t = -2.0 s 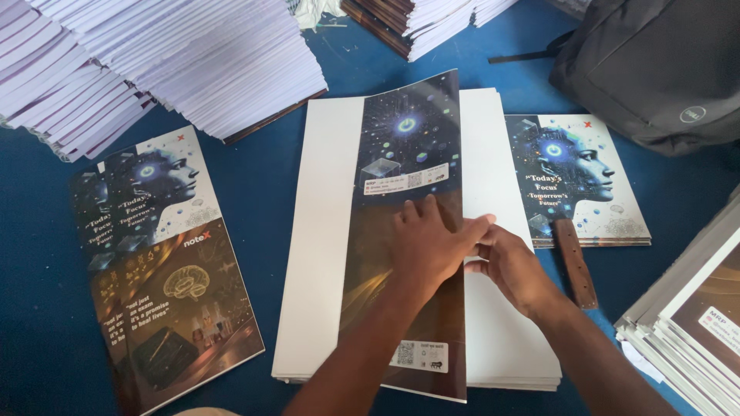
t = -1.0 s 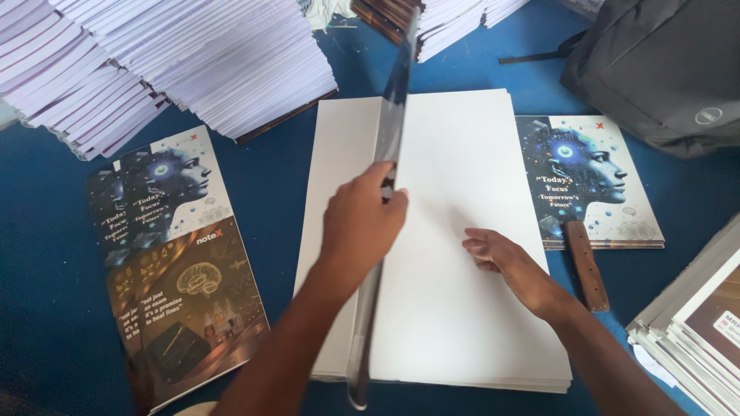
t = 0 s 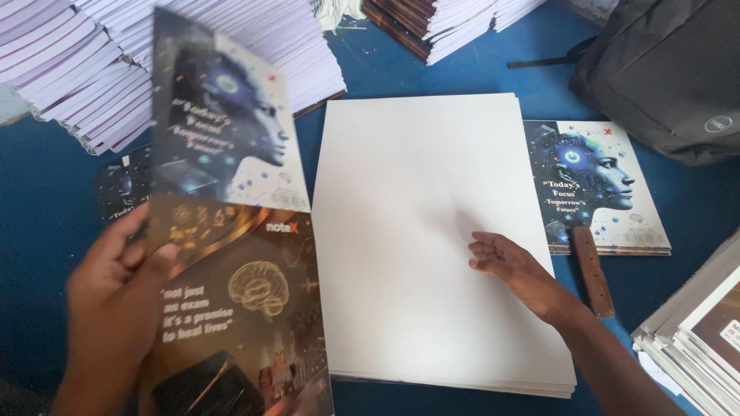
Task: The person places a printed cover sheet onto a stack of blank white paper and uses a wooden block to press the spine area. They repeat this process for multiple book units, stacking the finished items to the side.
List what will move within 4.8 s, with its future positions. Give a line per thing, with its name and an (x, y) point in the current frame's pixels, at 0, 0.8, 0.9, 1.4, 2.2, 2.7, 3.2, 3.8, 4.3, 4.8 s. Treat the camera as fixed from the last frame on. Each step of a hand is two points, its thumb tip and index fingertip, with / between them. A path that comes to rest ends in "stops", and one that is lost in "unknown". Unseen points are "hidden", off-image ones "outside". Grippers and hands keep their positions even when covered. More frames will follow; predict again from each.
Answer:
folded printed cover sheet: (231, 220) (159, 254) (152, 254) (134, 238) (159, 236) (166, 240) (181, 236) stops
left hand: (167, 250)/(155, 207) (79, 290)/(60, 252) (75, 291)/(50, 253) (66, 250)/(37, 217) (103, 263)/(82, 250) (115, 276)/(98, 260) (109, 261)/(82, 248) (205, 235)/(191, 216) (279, 237)/(274, 224) (332, 256)/(315, 231)

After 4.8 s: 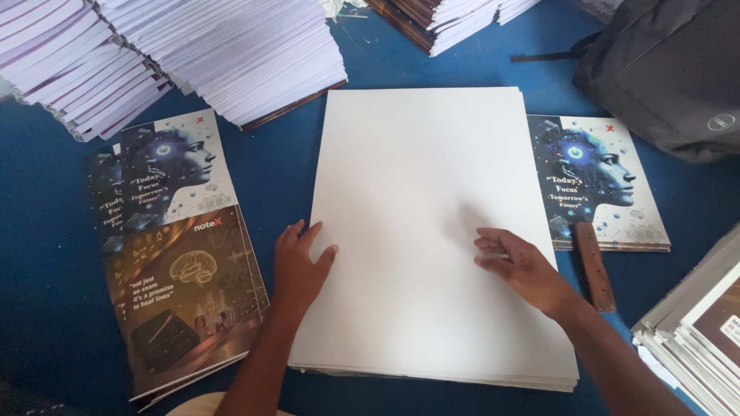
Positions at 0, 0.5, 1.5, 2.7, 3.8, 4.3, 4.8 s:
printed cover sheet with white back: (428, 223) (428, 223) (433, 221) (441, 223) (468, 228) stops
left hand: (335, 249)/(318, 223) (342, 255)/(324, 228) (345, 253)/(325, 227) (316, 239)/(309, 242) (348, 239)/(342, 224) (355, 239)/(352, 224) (359, 241)/(354, 227)
right hand: (478, 260)/(477, 234) (523, 244)/(539, 219) (540, 233)/(556, 229) (559, 232)/(569, 222) (573, 207)/(585, 201) (553, 203)/(543, 192) (514, 225)/(510, 191)

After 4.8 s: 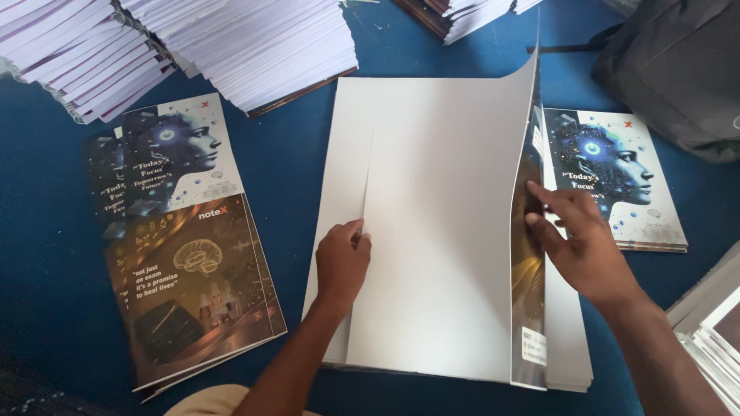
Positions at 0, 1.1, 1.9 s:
printed cover sheet with white back: (480, 228) (483, 228) (456, 227)
left hand: (367, 236)/(361, 222) (378, 241)/(379, 228) (398, 233)/(389, 239)
right hand: (530, 224)/(526, 188) (454, 233)/(469, 193) (417, 231)/(434, 193)

